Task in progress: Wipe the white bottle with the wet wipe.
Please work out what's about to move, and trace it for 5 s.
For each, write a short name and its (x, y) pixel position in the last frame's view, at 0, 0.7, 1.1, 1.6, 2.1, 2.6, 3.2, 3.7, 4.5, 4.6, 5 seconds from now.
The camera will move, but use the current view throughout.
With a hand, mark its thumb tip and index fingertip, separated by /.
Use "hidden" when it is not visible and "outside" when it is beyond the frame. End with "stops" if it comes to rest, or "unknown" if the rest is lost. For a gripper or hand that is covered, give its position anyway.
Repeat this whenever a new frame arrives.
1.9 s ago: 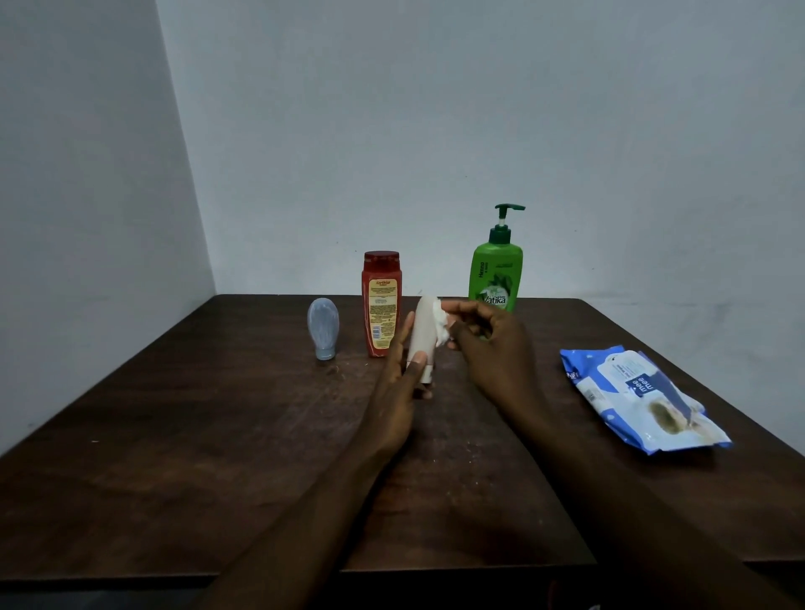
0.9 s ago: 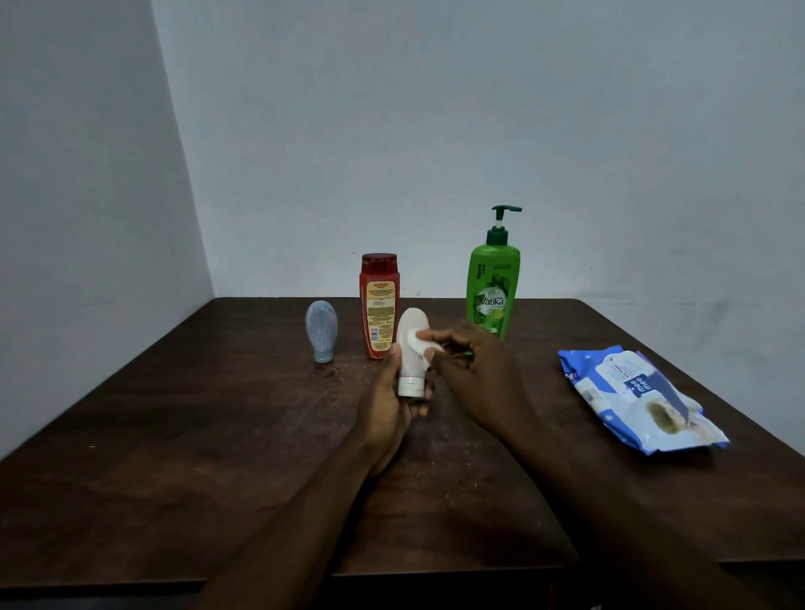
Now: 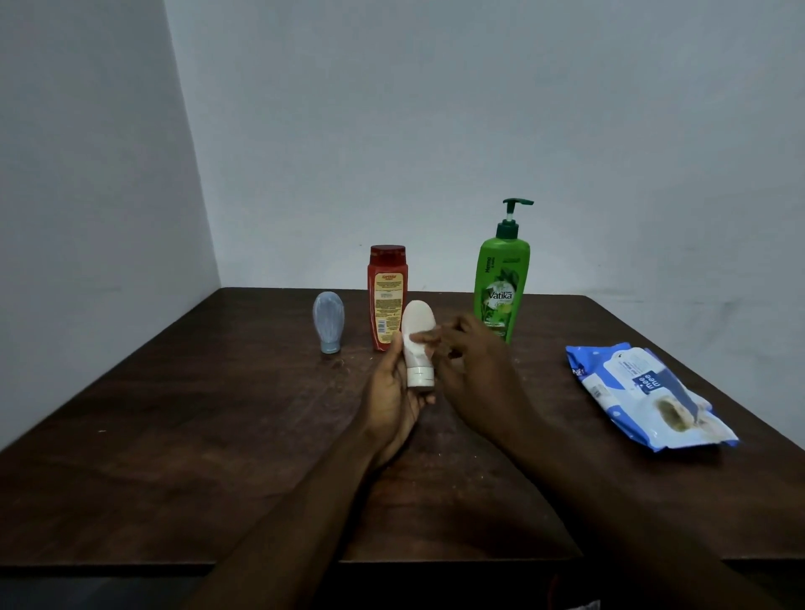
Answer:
small white squeeze bottle: (419, 343) (421, 341) (419, 340) (414, 341) (414, 337) (430, 342) (443, 349) (435, 339) (446, 337) (446, 338) (443, 331)
white wet wipe: (430, 351) (437, 373) (411, 375) (422, 372) (429, 375) (447, 362) (440, 304) (455, 374) (451, 363) (453, 365) (448, 354)
left hand: (404, 334)/(436, 330) (407, 339)/(429, 339) (406, 340)/(427, 341) (405, 333)/(426, 332) (410, 335)/(431, 336) (421, 349)/(434, 337) (432, 360)/(442, 344) (428, 351)/(432, 337) (438, 366)/(439, 346) (438, 368)/(438, 345) (433, 355)/(432, 337)
right hand: (436, 347)/(418, 334) (448, 373)/(442, 365) (434, 381)/(420, 369) (440, 375)/(431, 364) (440, 375)/(435, 361) (454, 366)/(454, 352) (452, 297)/(447, 287) (456, 379)/(452, 358) (454, 368)/(458, 347) (453, 369)/(461, 347) (443, 352)/(449, 341)

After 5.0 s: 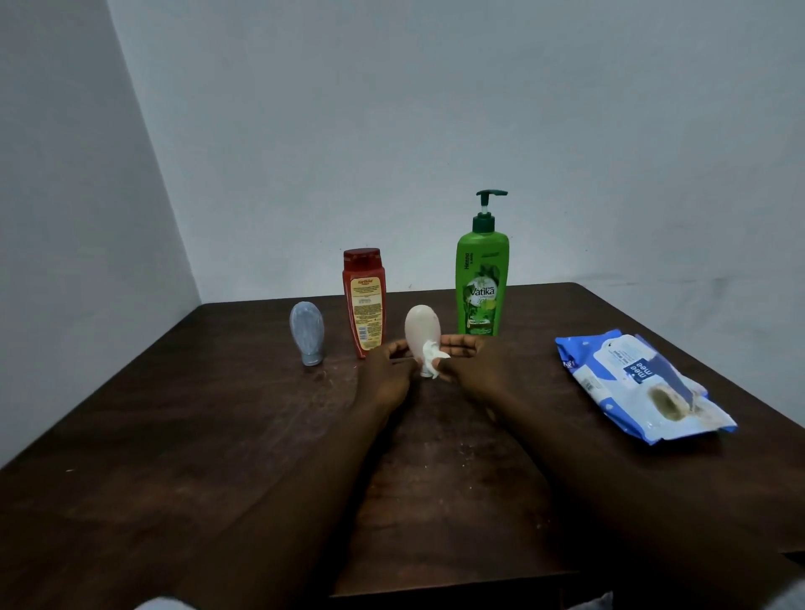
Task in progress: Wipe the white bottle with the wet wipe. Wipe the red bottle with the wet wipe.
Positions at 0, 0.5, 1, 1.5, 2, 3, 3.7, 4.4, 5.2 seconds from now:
red shampoo bottle: (365, 302) (365, 302) (365, 302) (365, 302) (365, 302) (365, 303) (376, 346) (379, 366) (383, 366)
white wet wipe: (433, 358) (426, 343) (427, 342) (437, 335) (428, 347) (432, 338) (426, 321) (394, 317) (392, 368)
left hand: (417, 361)/(415, 342) (408, 343)/(406, 330) (410, 344)/(403, 329) (413, 344)/(401, 325) (418, 345)/(405, 323) (367, 253)/(337, 233) (368, 287)/(366, 291) (366, 303)/(372, 318) (343, 311)/(388, 309)
right hand: (426, 357)/(433, 344) (424, 340)/(433, 330) (430, 344)/(436, 327) (437, 337)/(439, 325) (431, 342)/(429, 339) (435, 334)/(438, 329) (431, 324)/(430, 302) (401, 323)/(398, 300) (397, 368)/(398, 356)

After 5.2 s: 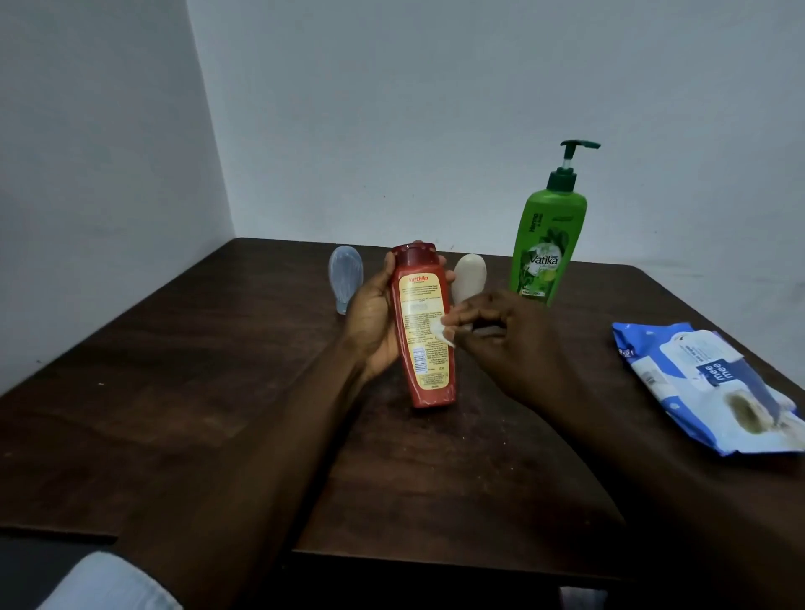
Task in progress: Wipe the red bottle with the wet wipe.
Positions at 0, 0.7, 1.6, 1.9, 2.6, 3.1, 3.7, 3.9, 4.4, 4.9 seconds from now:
red shampoo bottle: (424, 326) (430, 329) (426, 344) (425, 342) (427, 345) (425, 341) (427, 343) (424, 344) (421, 345) (412, 343)
white wet wipe: (441, 330) (446, 357) (414, 326) (425, 418) (402, 285) (412, 386) (423, 423) (426, 423) (435, 410) (404, 364)
left hand: (392, 260)/(442, 265) (398, 260)/(429, 247) (403, 267)/(427, 250) (406, 267)/(429, 251) (401, 271)/(423, 248) (403, 270)/(423, 254) (406, 270)/(425, 258) (406, 266)/(428, 268) (395, 264)/(425, 268) (414, 270)/(420, 262)
right hand: (447, 330)/(449, 317) (450, 357)/(448, 340) (429, 329)/(417, 310) (435, 432)/(426, 411) (413, 272)/(398, 266) (426, 396)/(407, 380) (432, 449)/(415, 426) (437, 426)/(427, 414) (445, 417)/(434, 400) (415, 366)/(407, 351)

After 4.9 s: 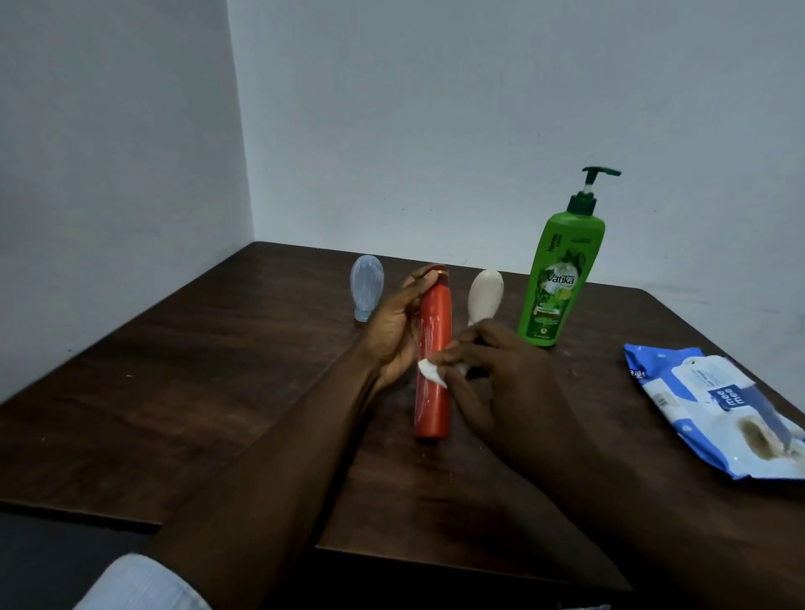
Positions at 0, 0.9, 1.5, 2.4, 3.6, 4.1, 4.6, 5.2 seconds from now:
red shampoo bottle: (433, 352) (444, 357) (445, 353) (447, 354) (451, 357) (449, 354) (451, 352) (455, 361)
white wet wipe: (430, 371) (456, 392) (458, 413) (437, 310) (430, 295) (439, 400) (452, 437) (428, 294)
left hand: (440, 281)/(446, 274) (427, 285)/(436, 270) (424, 275)/(449, 271) (425, 277)/(446, 260) (424, 280)/(448, 259) (430, 284)/(451, 263) (432, 284)/(451, 263) (431, 279)/(447, 255)
right hand: (442, 373)/(434, 358) (466, 401)/(457, 384) (470, 422)/(457, 401) (454, 320)/(444, 302) (438, 286)/(427, 277) (457, 406)/(436, 388) (450, 444)/(438, 435) (440, 283)/(424, 278)

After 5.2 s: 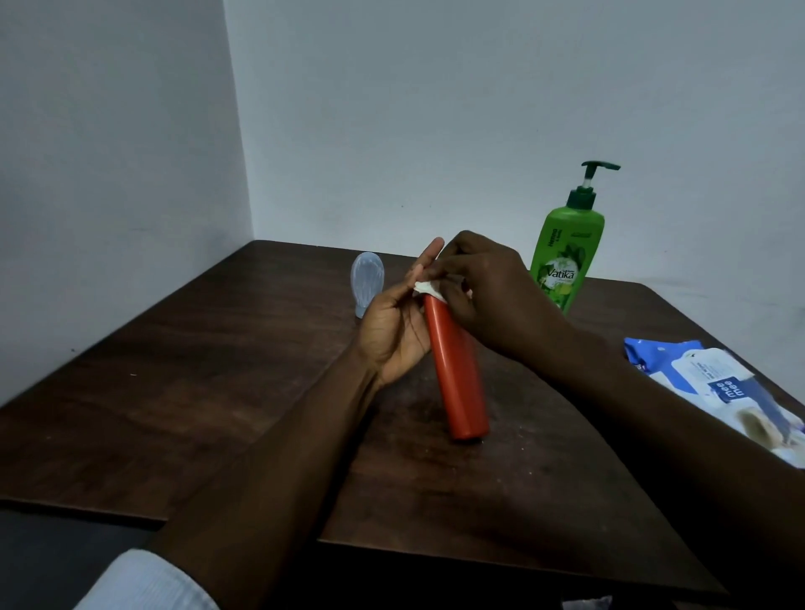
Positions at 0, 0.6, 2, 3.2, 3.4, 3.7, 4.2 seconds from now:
red shampoo bottle: (455, 357) (456, 358) (458, 357) (467, 371) (463, 369) (478, 369) (483, 367)
white wet wipe: (428, 291) (471, 307) (436, 271) (485, 367) (507, 420) (520, 419) (475, 298)
left hand: (431, 275)/(447, 252) (423, 275)/(443, 255) (415, 280)/(434, 272) (445, 286)/(439, 267) (447, 284)/(440, 274) (446, 284)/(465, 287) (446, 290)/(465, 268)
right hand: (440, 280)/(423, 274) (480, 298)/(468, 286) (448, 265)/(448, 253) (492, 389)/(488, 361) (512, 447)/(504, 415) (520, 440)/(514, 410) (490, 306)/(485, 290)

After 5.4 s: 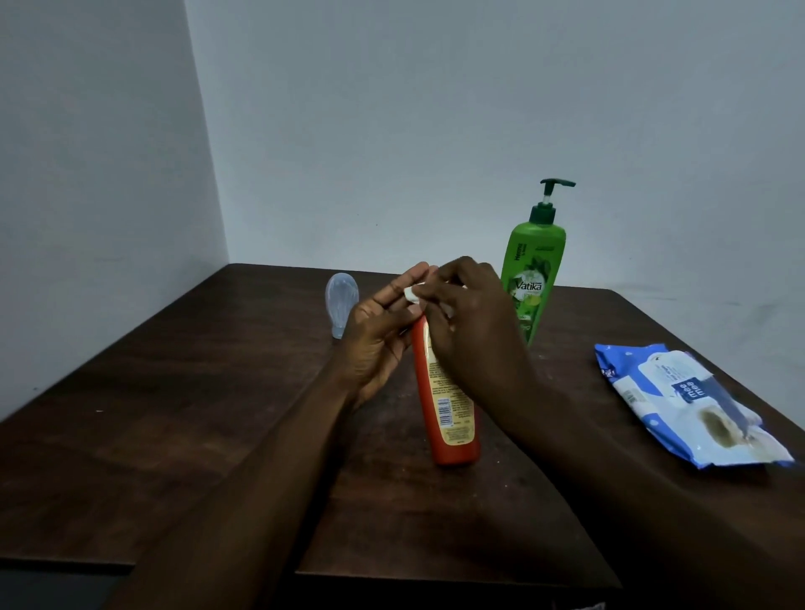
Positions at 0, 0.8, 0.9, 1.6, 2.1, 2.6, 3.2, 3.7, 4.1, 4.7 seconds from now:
red shampoo bottle: (443, 377) (455, 360) (461, 360) (465, 368) (473, 367) (481, 369) (477, 372) (479, 379) (483, 372) (479, 365)
white wet wipe: (413, 294) (491, 302) (504, 307) (491, 292) (471, 293) (521, 295) (513, 305) (481, 319) (524, 303) (527, 327)
left hand: (421, 308)/(428, 268) (449, 327)/(450, 243) (461, 336)/(457, 251) (483, 342)/(457, 303) (496, 335)/(466, 295) (500, 353)/(465, 306) (491, 364)/(462, 315) (501, 367)/(473, 321) (504, 373)/(470, 322) (493, 358)/(465, 312)
right hand: (427, 301)/(418, 289) (490, 304)/(492, 283) (500, 312)/(505, 287) (496, 274)/(486, 273) (477, 274)/(462, 272) (516, 276)/(514, 275) (516, 292)/(505, 284) (483, 306)/(474, 294) (528, 292)/(516, 280) (530, 346)/(534, 296)

